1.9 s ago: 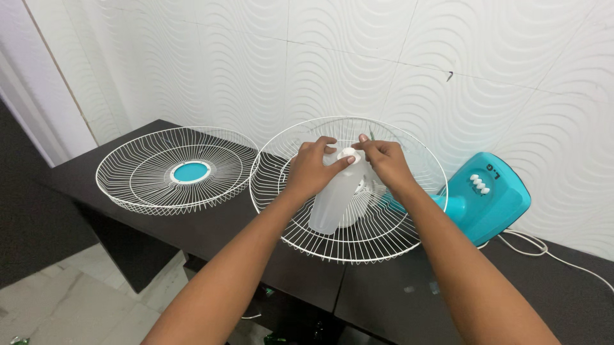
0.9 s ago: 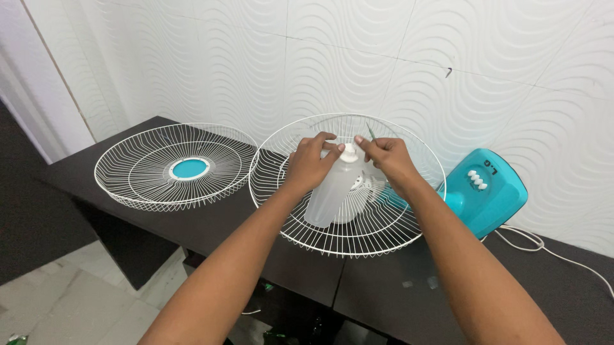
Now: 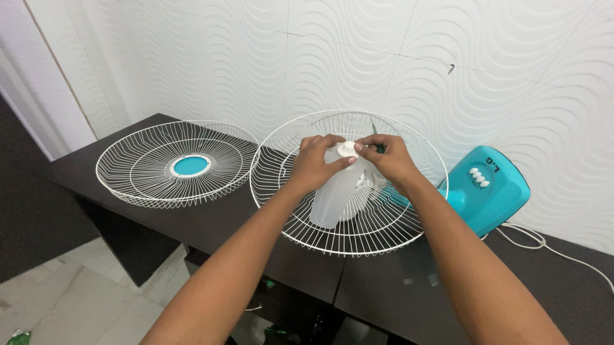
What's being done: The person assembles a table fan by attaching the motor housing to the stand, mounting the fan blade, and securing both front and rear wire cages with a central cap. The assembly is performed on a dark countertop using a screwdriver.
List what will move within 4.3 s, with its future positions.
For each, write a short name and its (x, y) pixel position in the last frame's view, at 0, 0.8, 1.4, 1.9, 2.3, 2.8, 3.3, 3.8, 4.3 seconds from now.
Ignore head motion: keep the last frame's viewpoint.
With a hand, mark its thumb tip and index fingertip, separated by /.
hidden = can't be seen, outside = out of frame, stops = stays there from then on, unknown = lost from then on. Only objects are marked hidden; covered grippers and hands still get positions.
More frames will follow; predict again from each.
green screwdriver: (375, 131) (377, 139) (376, 131) (376, 140) (361, 117) (359, 116) (356, 112) (359, 115) (356, 117)
left hand: (354, 162)/(342, 142) (348, 150)/(333, 137) (346, 152)/(333, 136) (341, 151)/(342, 141) (353, 173)/(337, 136) stops
right hand: (356, 149)/(355, 148) (358, 142)/(359, 148) (363, 135)/(359, 150) (352, 153)/(357, 151) (345, 152)/(357, 146) (347, 150)/(356, 145) (344, 151)/(354, 141) (346, 150)/(355, 144) (348, 154)/(352, 142)

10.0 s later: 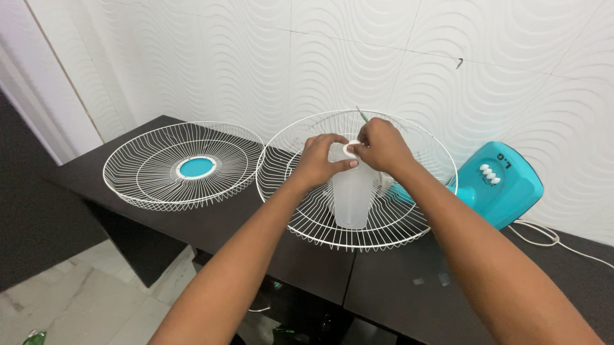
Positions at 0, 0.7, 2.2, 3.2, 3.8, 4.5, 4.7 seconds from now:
white wire front grille with teal badge: (196, 167) (196, 167) (196, 167) (196, 165) (204, 74) (409, 107) (402, 120)
translucent plastic fan blade: (354, 176) (352, 176) (354, 180) (368, 186) stops
green screwdriver: hidden hidden hidden hidden (353, 136) (524, 147) (521, 148)
left hand: (357, 168)/(345, 144) (355, 168)/(345, 142) (357, 173)/(347, 147) (220, 202)/(227, 199) (224, 104)/(222, 87) (314, 144)/(306, 123) (320, 167)/(292, 138)
right hand: (350, 150)/(364, 146) (343, 150)/(367, 147) (350, 156)/(359, 148) (284, 184)/(285, 172) (330, 132)/(358, 90) (486, 142)/(506, 142) (481, 149)/(512, 145)

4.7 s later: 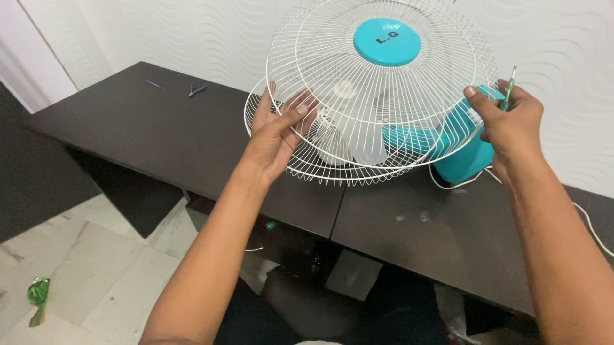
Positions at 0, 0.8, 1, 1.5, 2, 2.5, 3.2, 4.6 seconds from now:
white wire front grille with teal badge: (386, 56) (337, 90) (338, 89) (338, 90) (336, 94) (342, 85) (339, 93) (341, 88)
green screwdriver: (508, 93) (456, 111) (454, 114) (448, 116) (456, 117) (444, 92) (444, 90) (458, 98)
left hand: (300, 114)/(272, 85) (277, 125)/(238, 104) (277, 123)/(241, 101) (274, 125)/(243, 102) (267, 120)/(244, 103) (262, 96)/(258, 85) (268, 106)/(270, 104) (348, 82)/(334, 70)
right hand: (468, 94)/(500, 92) (420, 111)/(442, 99) (421, 110)/(438, 101) (428, 111)/(439, 102) (435, 109)/(445, 101) (439, 93)/(439, 96) (441, 96)/(435, 105) (438, 91)/(443, 101)

